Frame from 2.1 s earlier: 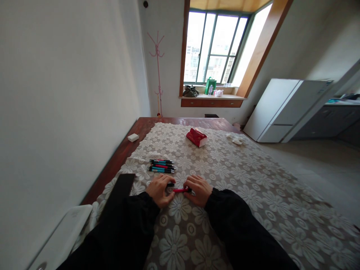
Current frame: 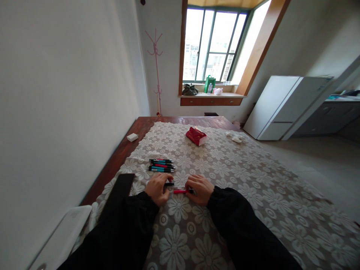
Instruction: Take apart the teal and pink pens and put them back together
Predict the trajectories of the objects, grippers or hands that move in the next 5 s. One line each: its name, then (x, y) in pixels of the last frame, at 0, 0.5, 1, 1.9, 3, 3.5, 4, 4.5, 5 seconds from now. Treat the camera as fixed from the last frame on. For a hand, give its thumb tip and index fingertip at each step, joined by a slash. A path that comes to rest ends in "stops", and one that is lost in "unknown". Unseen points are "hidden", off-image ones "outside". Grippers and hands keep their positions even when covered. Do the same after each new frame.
pink pen: (183, 191) (183, 192) (183, 192) (183, 192) (183, 192) (183, 192) (183, 192) (182, 192) (189, 185)
left hand: (165, 191)/(173, 181) (163, 189)/(171, 181) (164, 190)/(171, 182) (169, 186)/(172, 183) (169, 186)/(172, 183) (171, 186)/(175, 184) (171, 186)/(178, 183) (166, 181)/(172, 179) (167, 185)/(172, 184)
right hand: (187, 194)/(187, 191) (189, 183)/(188, 184) (191, 184)/(189, 185) (194, 182)/(192, 184) (197, 180)/(194, 181) (190, 183)/(188, 184) (185, 183)/(185, 185) (178, 197)/(179, 182) (190, 185)/(188, 186)

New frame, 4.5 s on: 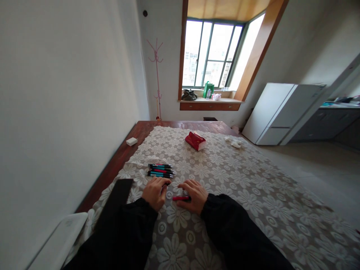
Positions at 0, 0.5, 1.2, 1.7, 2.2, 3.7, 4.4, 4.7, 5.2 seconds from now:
pink pen: (182, 198) (188, 191) (185, 192) (185, 194) (182, 194) (191, 183) (189, 181) (187, 183) (184, 188)
black pen grip section: (168, 184) (167, 189) (168, 193) (169, 194) (168, 194) (168, 186) (168, 188) (169, 188) (172, 191)
left hand: (165, 186)/(171, 184) (166, 191)/(171, 190) (168, 195)/(174, 193) (168, 196)/(174, 194) (169, 196)/(175, 194) (166, 189)/(172, 186) (168, 192)/(173, 188) (168, 192)/(174, 188) (172, 194)/(177, 188)
right hand: (177, 204)/(179, 188) (189, 191)/(188, 192) (186, 192)/(184, 192) (186, 193)/(184, 195) (184, 195)/(182, 195) (192, 179)/(190, 178) (189, 184)/(185, 183) (188, 184)/(184, 184) (186, 189)/(184, 189)

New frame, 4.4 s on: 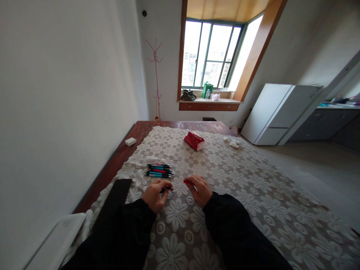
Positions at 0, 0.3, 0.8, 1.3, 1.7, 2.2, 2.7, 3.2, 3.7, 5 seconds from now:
pink pen: (187, 181) (185, 183) (183, 189) (179, 193) (180, 192) (180, 192) (179, 191) (181, 188) (180, 190) (180, 186)
left hand: (166, 192)/(172, 188) (167, 192)/(173, 188) (171, 194)/(176, 189) (173, 194)/(176, 191) (173, 195)/(176, 192) (172, 195)/(175, 192) (173, 194)/(175, 189) (171, 189)/(171, 186) (174, 192)/(173, 190) (168, 185)/(167, 194)
right hand: (187, 184)/(184, 183) (186, 184)/(182, 184) (184, 189)/(182, 189) (181, 193)/(179, 193) (179, 195)/(179, 191) (181, 193)/(182, 193) (183, 189)/(186, 193) (185, 186)/(187, 190) (183, 189)/(186, 191) (188, 185)/(188, 188)

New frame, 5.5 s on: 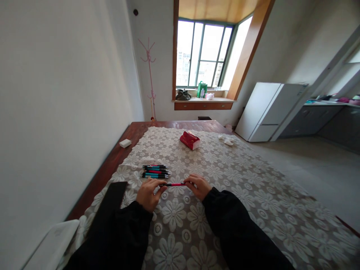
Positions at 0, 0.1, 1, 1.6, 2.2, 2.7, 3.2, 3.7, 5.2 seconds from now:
pink pen: (177, 184) (176, 184) (174, 182) (197, 174) (197, 176) (198, 172) (205, 174) stops
black pen grip section: (168, 184) (168, 184) (165, 182) (188, 175) (190, 177) (193, 172) (195, 173) stops
teal pen: (155, 175) (155, 175) (155, 175) (158, 176) (158, 180) (159, 181) (167, 187) (174, 190) (175, 187)
black pen grip section: hidden hidden hidden hidden hidden hidden (158, 188) (165, 191) (168, 186)
left hand: (166, 187)/(167, 183) (165, 186)/(167, 183) (163, 183)/(163, 180) (155, 184)/(157, 175) (153, 182)/(157, 176) (154, 182)/(157, 181) (167, 189)/(167, 185) (169, 192)/(171, 192) (162, 185)/(165, 183)
right hand: (185, 182)/(183, 184) (185, 183)/(183, 184) (185, 183)/(182, 181) (205, 167)/(205, 170) (207, 162)/(205, 168) (201, 174)/(197, 173) (182, 188)/(179, 180) (181, 190)/(181, 191) (182, 189)/(183, 189)

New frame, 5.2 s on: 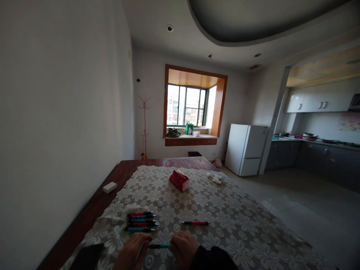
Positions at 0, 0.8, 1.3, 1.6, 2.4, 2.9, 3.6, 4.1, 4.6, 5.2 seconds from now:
teal pen: (163, 246) (163, 251) (163, 249) (163, 250) (163, 252) (162, 251) (171, 244) (173, 246) (180, 240) (179, 243)
black pen grip section: (154, 246) (155, 253) (154, 249) (151, 251) hidden hidden hidden (151, 251) (147, 249) (148, 256)
left hand: (148, 244)/(152, 241) (151, 250)/(150, 261) (153, 251)/(153, 252) (154, 251)/(153, 251) (154, 253)/(153, 259) (154, 254)/(158, 253) (150, 251)/(158, 246) (152, 254)/(155, 250) (148, 251)/(153, 246) (149, 268)/(155, 254)
right hand: (171, 248)/(172, 249) (169, 253)/(172, 252) (170, 251)/(171, 250) (169, 253)/(171, 252) (169, 255)/(171, 253) (170, 251)/(166, 250) (171, 246)/(170, 246) (169, 250)/(168, 245) (180, 240)/(179, 242) (176, 247)/(175, 248)

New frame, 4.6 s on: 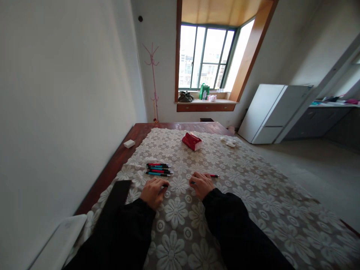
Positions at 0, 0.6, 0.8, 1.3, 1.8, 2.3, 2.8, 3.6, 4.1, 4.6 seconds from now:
teal pen: (192, 184) (190, 186) (190, 186) (190, 187) (190, 187) (199, 183) (191, 186) stops
left hand: (166, 188)/(169, 186) (167, 197)/(171, 190) (166, 197)/(172, 190) (161, 196)/(171, 187) (168, 192)/(171, 190) stops

